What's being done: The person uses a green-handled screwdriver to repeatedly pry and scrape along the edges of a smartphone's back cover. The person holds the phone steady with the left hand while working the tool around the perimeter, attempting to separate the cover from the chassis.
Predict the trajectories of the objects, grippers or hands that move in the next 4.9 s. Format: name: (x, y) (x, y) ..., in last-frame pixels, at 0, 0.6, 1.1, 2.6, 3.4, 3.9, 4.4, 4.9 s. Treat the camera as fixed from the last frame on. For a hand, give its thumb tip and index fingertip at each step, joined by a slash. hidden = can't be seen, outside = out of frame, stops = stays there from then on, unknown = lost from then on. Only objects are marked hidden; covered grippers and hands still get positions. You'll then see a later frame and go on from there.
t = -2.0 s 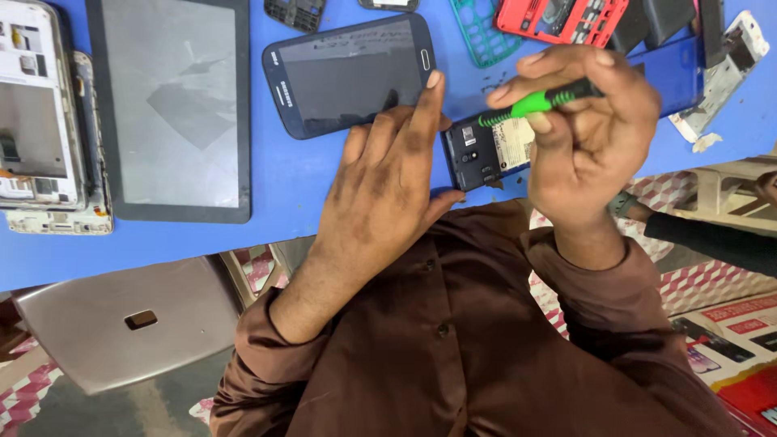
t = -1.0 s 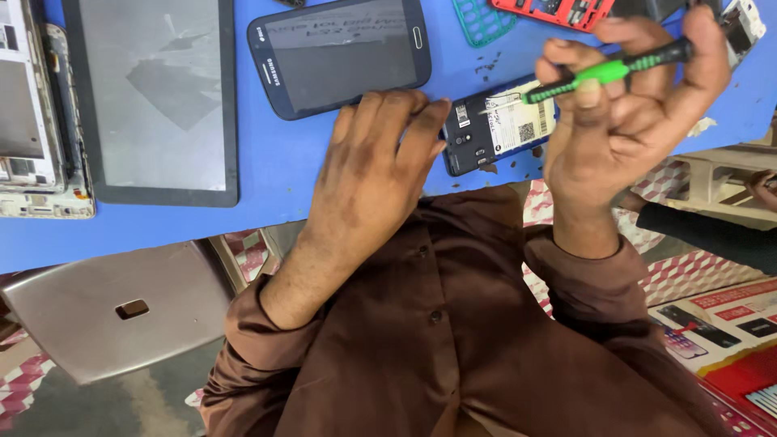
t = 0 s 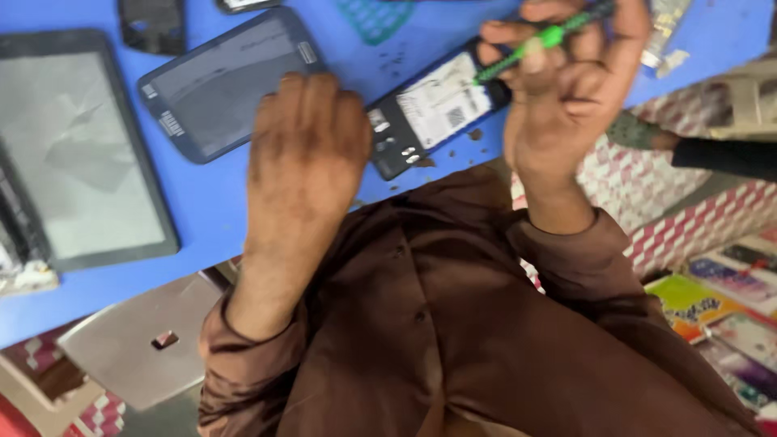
green and black screwdriver: (544, 40) (527, 44) (545, 49) (509, 56) (523, 34) (528, 32) (533, 29) (550, 32)
left hand: (341, 125)/(334, 137) (334, 120)/(333, 131) (337, 123)/(324, 127) (332, 112)/(326, 126) (340, 61)/(340, 66) (365, 36)/(368, 38) (386, 43)/(380, 37) (362, 44)/(378, 15)
right hand: (530, 42)/outside (514, 45)/outside (530, 43)/(608, 4) (499, 55)/(564, 5) (512, 38)/outside (517, 37)/outside (521, 31)/outside (543, 27)/outside

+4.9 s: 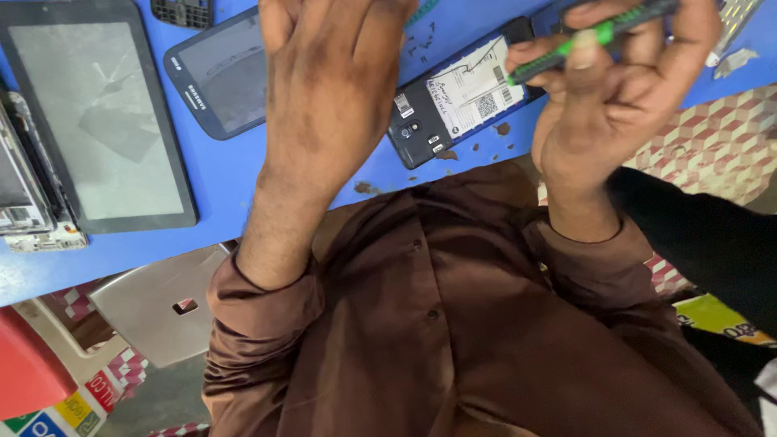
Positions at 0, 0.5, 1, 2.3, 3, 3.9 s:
green and black screwdriver: (591, 38) (598, 35) (563, 60) (543, 85) (479, 112) (420, 101)
left hand: (384, 39)/(402, 10) (421, 187)/(375, 92) (410, 196)/(370, 95) (404, 191)/(361, 98) (399, 195)/(356, 98) (394, 194)/(345, 101)
right hand: (584, 32)/outside (556, 55)/outside (532, 77)/(647, 21) (524, 91)/(668, 55) (457, 110)/(542, 92) (419, 123)/(432, 75)

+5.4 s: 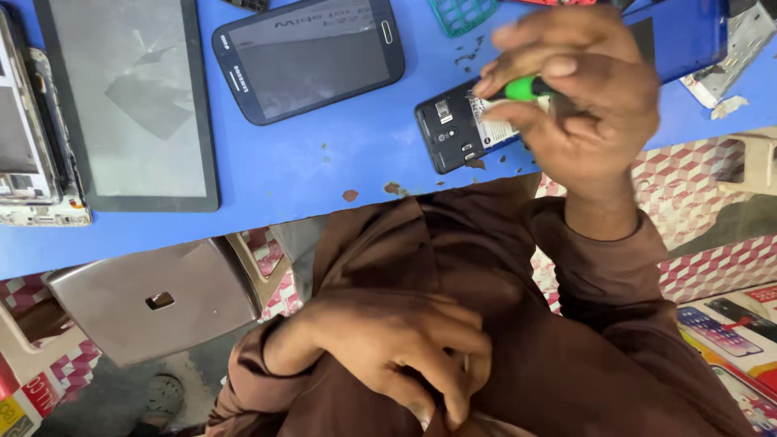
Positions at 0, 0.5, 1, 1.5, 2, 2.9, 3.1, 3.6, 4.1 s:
green and black screwdriver: (522, 89) (532, 90) (527, 93) (527, 84) (522, 88) (539, 78) (545, 79) (606, 76) (584, 87)
left hand: (431, 435)/(450, 421) (416, 433)/(439, 417) (449, 257)/(434, 192) (452, 187)/(429, 88) (448, 183)/(436, 98) (465, 172)/(465, 110) (467, 174)/(465, 109) (470, 176)/(460, 117) (470, 166)/(466, 112)
right hand: (496, 107)/(543, 58) (494, 116)/(572, 65) (501, 110)/(575, 58) (495, 109)/(566, 47) (506, 105)/(574, 55) (523, 94)/(588, 41) (519, 91)/(606, 24) (573, 80)/(713, 27) (560, 96)/(686, 45)

